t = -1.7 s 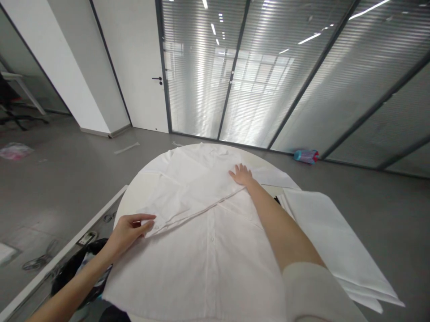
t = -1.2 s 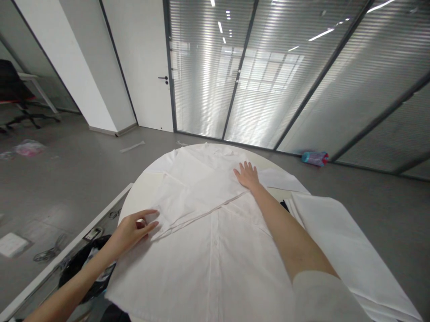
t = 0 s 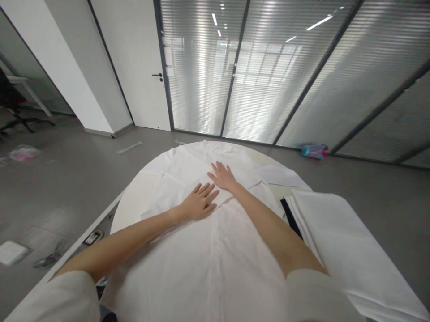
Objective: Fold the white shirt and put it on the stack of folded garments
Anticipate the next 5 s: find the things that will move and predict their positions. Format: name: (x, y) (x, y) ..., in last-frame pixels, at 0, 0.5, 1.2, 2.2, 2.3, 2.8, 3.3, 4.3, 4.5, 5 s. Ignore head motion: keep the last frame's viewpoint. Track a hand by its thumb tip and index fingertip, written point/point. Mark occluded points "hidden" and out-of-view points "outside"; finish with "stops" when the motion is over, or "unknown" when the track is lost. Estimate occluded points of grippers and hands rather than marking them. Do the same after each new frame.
left hand: (216, 203)/(220, 191) (215, 206)/(220, 192) (215, 210)/(219, 196) (208, 147)/(205, 139) (206, 149)/(207, 145) (199, 156)/(204, 157) (203, 156)/(201, 150) (200, 158)/(202, 155) (207, 157)/(210, 151) (208, 160)/(209, 152)
right hand: (207, 173)/(211, 164) (233, 161)/(238, 156) (235, 164)/(240, 159) unknown

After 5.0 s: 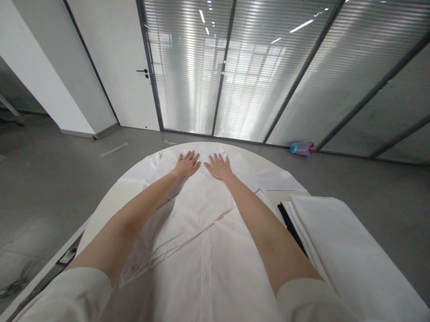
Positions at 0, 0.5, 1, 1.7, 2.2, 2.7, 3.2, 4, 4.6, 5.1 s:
white shirt: (205, 226) (204, 225) (204, 226) (203, 228) (202, 257) (205, 271) (204, 271) (202, 253) (201, 240) (195, 244)
left hand: (198, 163)/(199, 155) (197, 164)/(195, 157) (201, 161)/(197, 152) (181, 186)/(182, 177) (159, 268)/(169, 241) outside outside outside outside outside
right hand: (206, 162)/(211, 155) (209, 161)/(216, 156) (207, 162)/(215, 156) (209, 184)/(212, 172) (229, 259)/(229, 232) outside outside (264, 199)/(264, 201) (241, 165)/(245, 162) (212, 165)/(214, 163)

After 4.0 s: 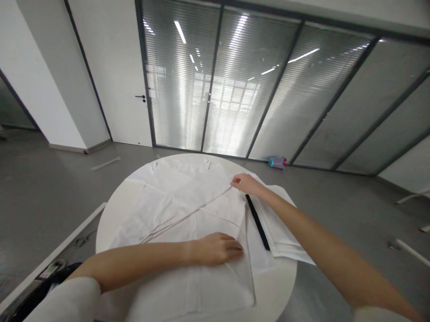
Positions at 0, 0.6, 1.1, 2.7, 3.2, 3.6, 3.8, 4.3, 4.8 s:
white shirt: (191, 224) (190, 222) (186, 225) (185, 230) (185, 231) (179, 219) (183, 224) (184, 223) (183, 229)
left hand: (237, 256)/(240, 258) (215, 270)/(221, 265) (217, 291)/(214, 285) unknown
right hand: (231, 184)/(232, 186) (221, 169)/(224, 167) (199, 168)/(201, 167) (194, 166)/(196, 163) (195, 165)/(197, 162) unknown

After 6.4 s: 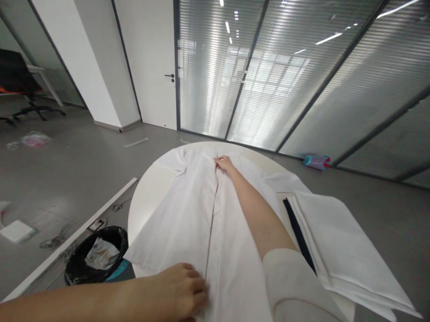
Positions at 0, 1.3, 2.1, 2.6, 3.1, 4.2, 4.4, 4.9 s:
white shirt: (212, 225) (216, 225) (217, 220) (215, 211) (217, 217) (221, 239) (221, 240) (221, 243)
left hand: outside/(196, 312) outside (222, 275)/(230, 258) (219, 273)/(233, 238) (219, 269)/(233, 239) outside (155, 320)/(181, 315) outside/(177, 321)
right hand: (214, 162)/(215, 162) (216, 165)/(218, 164) (210, 156)/(214, 152) (197, 156)/(205, 151) unknown

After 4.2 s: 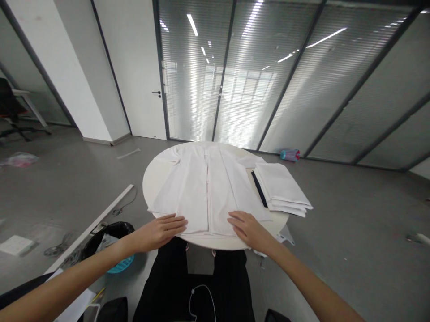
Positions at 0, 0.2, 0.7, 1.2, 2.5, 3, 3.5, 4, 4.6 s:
white shirt: (207, 186) (207, 186) (207, 187) (206, 186) (206, 177) stops
left hand: (172, 232)/(190, 228) (172, 229)/(187, 221) (173, 231)/(185, 226) (171, 220)/(181, 216) (183, 191)/(175, 195) (183, 189)/(180, 190) (182, 189)/(181, 188) (183, 185)/(180, 187) (187, 180)/(185, 178)
right hand: (236, 227)/(226, 221) (248, 233)/(235, 224) (240, 244)/(234, 233) (238, 244)/(231, 232) (233, 198)/(232, 191) (232, 197)/(232, 188) (231, 195)/(230, 191) (230, 189)/(229, 188) (229, 181)/(228, 175)

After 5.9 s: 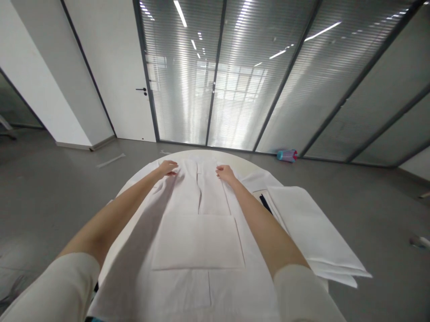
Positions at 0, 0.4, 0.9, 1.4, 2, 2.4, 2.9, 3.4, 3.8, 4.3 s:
left hand: (182, 166)/(179, 166) (190, 162)/(185, 159) (177, 189)/(178, 183) (174, 202)/(180, 195) (187, 181)/(187, 174) (185, 193)/(187, 176) (188, 179)/(186, 171) (186, 190)/(187, 185) (171, 218)/(169, 215) (170, 217)/(170, 207)
right hand: (217, 171)/(215, 169) (213, 167)/(217, 162) (225, 187)/(222, 185) (220, 207)/(214, 198) (213, 190)/(220, 185) (217, 188)/(216, 181) (213, 178)/(210, 177) (206, 188)/(207, 183) (224, 219)/(228, 221) (225, 216)/(222, 212)

